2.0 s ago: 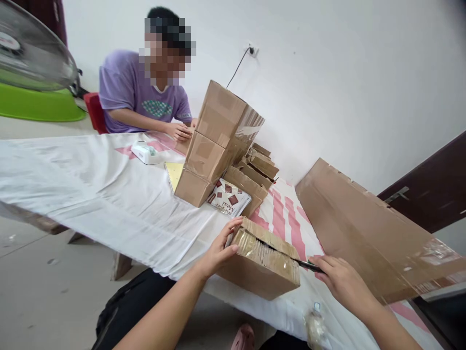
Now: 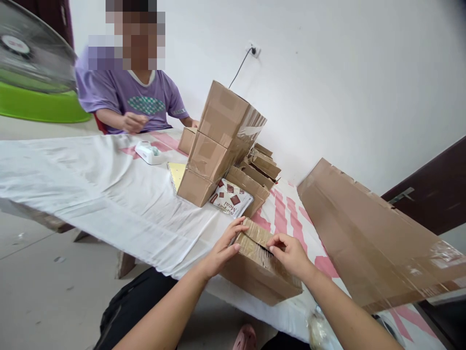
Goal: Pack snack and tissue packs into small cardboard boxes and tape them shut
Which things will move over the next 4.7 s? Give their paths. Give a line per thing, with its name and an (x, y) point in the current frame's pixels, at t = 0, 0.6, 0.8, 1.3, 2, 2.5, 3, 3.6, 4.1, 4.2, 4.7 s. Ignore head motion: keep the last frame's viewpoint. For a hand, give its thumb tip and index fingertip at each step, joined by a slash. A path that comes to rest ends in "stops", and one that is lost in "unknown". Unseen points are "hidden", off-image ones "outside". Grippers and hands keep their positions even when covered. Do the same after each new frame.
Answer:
left hand: (240, 244)/(248, 229) (239, 244)/(248, 231) (239, 245)/(248, 231) (238, 243)/(244, 222) (239, 243)/(250, 232) (240, 243)/(251, 241) (240, 243)/(251, 239) (241, 242)/(249, 245) (243, 246)/(250, 241) (243, 246)/(250, 241) (244, 246)/(252, 238)
right hand: (271, 248)/(269, 248) (280, 239)/(280, 241) (298, 243)/(299, 245) (320, 326)/(311, 327) (320, 310)/(320, 315) (301, 279)/(298, 264) (288, 273)/(288, 257) (285, 272)/(281, 261) (257, 240)/(253, 238) (258, 239)/(253, 240) (262, 236)/(256, 241)

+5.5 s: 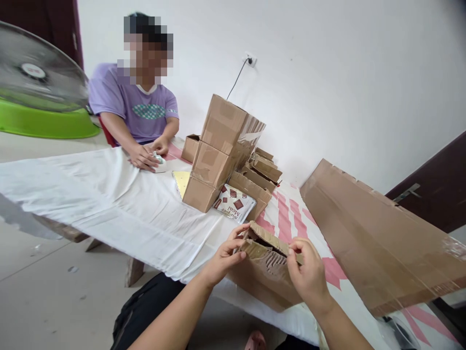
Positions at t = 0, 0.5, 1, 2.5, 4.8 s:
small cardboard box with torn flaps: (265, 267) (272, 270) (271, 283) (272, 270) (285, 280)
purple tissue pack: hidden (282, 265) (282, 265) (282, 265) (353, 231)
left hand: (246, 253)/(252, 252) (248, 255)/(252, 251) (248, 260)/(239, 269) (242, 254)/(249, 232) (335, 219)/(322, 200)
right hand: (295, 250)/(291, 250) (322, 323)/(315, 326) (333, 309)/(326, 303) (278, 264)/(281, 238) (339, 216)/(326, 209)

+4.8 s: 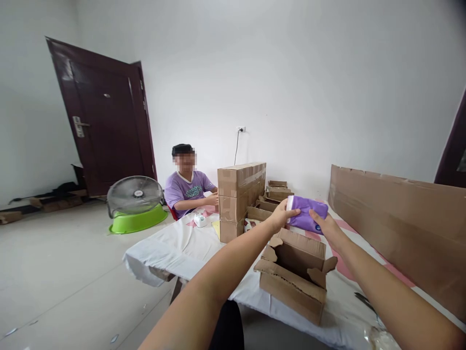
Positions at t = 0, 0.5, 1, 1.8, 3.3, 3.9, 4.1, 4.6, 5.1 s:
small cardboard box with torn flaps: (295, 275) (295, 275) (281, 260) (265, 242) (265, 240) (264, 238) (264, 238) (266, 232) (267, 225)
purple tissue pack: (307, 214) (342, 328) (285, 293) (285, 283) stops
left hand: (303, 211)/(300, 202) (253, 248)/(251, 239) unknown
right hand: (310, 208)/(310, 208) outside/(344, 308) (289, 296)/(294, 273) (289, 285)/(294, 271) (288, 287)/(294, 271) (288, 288)/(294, 272) (288, 287)/(294, 272) (288, 289)/(295, 273) (289, 291)/(295, 274)

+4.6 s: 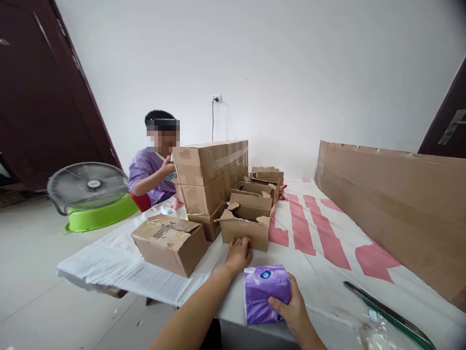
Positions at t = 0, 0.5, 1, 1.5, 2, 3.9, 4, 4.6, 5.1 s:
small cardboard box with torn flaps: (245, 225) (248, 215) (251, 209) stops
green utility knife: (390, 316) (390, 316) (390, 316) (390, 316) (390, 316) (390, 316) (390, 316) (381, 288) (279, 254)
purple tissue pack: (267, 294) (268, 297) (268, 296) (267, 293) (232, 222) stops
small taped cardboard box with black print: (170, 244) (170, 244) (170, 244) (170, 244) (170, 244) (260, 284) (262, 283) (280, 293) (280, 293)
left hand: (249, 253)/(251, 243) (250, 238)/(252, 230) (254, 232)/(256, 222) (264, 300)/(278, 260) (240, 257)/(248, 236) (229, 253)/(234, 244) (228, 253)/(234, 243) (239, 257)/(249, 248) (237, 257)/(247, 250)
right hand: (271, 296)/(279, 273) (271, 299)/(280, 272) (271, 300)/(279, 272) (272, 290)/(279, 271) (276, 284)/(277, 276) unknown

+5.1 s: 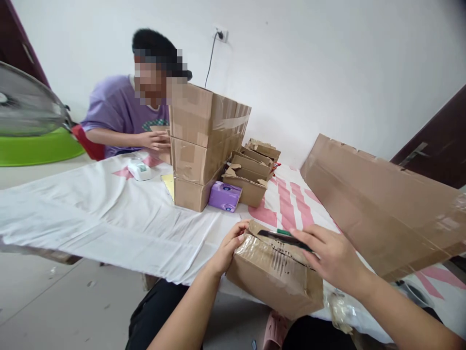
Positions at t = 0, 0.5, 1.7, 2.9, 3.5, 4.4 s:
green utility knife: (290, 239) (286, 248) (348, 288) hidden hidden hidden
left hand: (244, 237)/(252, 229) (244, 238)/(252, 230) (245, 237)/(251, 222) (244, 239)/(253, 228) (238, 240)/(250, 229) (248, 250)/(256, 249)
right hand: (307, 244)/(293, 232) (307, 253)/(286, 245) (354, 298)/(348, 286) (271, 248)/(264, 242) (273, 243)/(266, 244) (274, 240)/(268, 244)

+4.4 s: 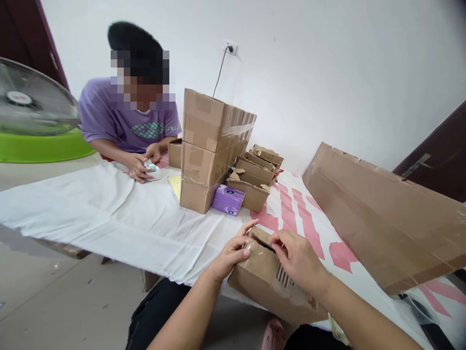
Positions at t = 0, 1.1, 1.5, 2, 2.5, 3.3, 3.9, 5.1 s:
right hand: (276, 243)/(270, 247) (274, 253)/(271, 260) (274, 252)/(269, 257) (271, 253)/(272, 261) (272, 253)/(272, 260) (267, 256)/(271, 260) (273, 253)/(278, 259) (304, 234)/(302, 239)

